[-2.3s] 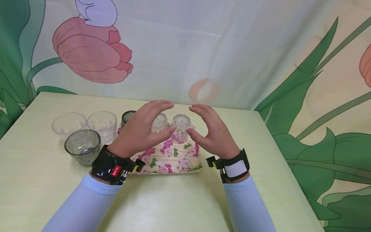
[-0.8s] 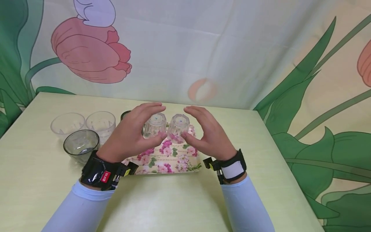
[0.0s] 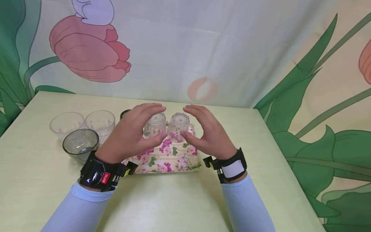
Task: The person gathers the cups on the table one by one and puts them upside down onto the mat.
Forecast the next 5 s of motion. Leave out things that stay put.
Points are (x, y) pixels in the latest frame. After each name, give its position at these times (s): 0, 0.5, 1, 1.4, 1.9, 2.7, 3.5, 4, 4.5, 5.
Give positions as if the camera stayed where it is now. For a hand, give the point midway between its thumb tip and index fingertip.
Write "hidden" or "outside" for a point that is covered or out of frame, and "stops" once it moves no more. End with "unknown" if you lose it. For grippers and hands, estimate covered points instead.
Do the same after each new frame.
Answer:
left hand: (164, 121) (164, 121) (156, 123) (142, 124) (126, 128) (105, 133) (103, 136) (101, 138) (102, 139) (105, 140)

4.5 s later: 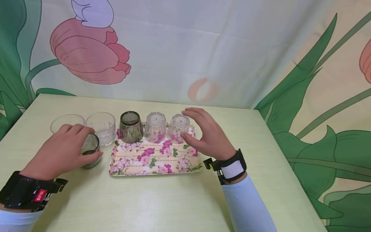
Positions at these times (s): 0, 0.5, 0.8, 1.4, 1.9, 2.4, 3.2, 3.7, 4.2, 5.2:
smoky gray glass cup: (85, 150) (85, 151) (85, 151) (86, 151) (88, 149) (94, 147) (110, 140) (119, 137) (128, 138) (148, 132)
left hand: (103, 141) (106, 142) (107, 143) (106, 142) (107, 141) (110, 138) (120, 134) (126, 131) (134, 131) (147, 127)

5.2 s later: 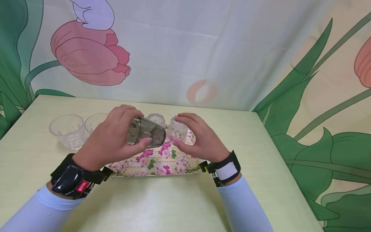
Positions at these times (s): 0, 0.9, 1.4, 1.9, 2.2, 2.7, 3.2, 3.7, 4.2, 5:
smoky gray glass cup: (147, 133) (157, 136) (160, 137) (159, 137) (160, 137) (161, 136) (168, 130) (172, 129) (178, 128) (180, 137)
left hand: (146, 127) (154, 129) (157, 130) (155, 130) (154, 131) (153, 131) (146, 127) (142, 124) stops
right hand: (172, 129) (167, 136) (165, 137) (166, 137) (166, 137) (168, 135) (174, 131) (177, 128) (179, 125) (175, 128)

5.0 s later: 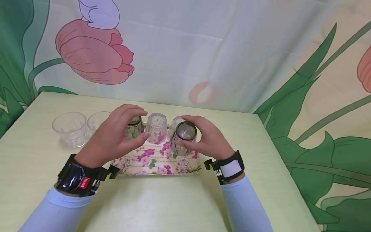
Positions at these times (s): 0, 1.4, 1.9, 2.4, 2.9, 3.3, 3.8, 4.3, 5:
smoky gray glass cup: (183, 139) (177, 152) stops
left hand: (147, 124) (148, 126) (148, 126) (150, 126) (152, 127) (153, 128) (155, 130) (155, 129) (143, 121)
right hand: (178, 129) (173, 141) (173, 142) (173, 138) (175, 130) stops

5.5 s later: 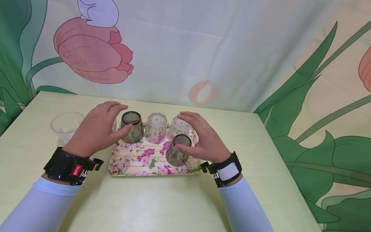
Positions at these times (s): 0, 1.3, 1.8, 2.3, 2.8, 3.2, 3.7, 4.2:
left hand: (131, 117) (123, 120) (121, 120) stops

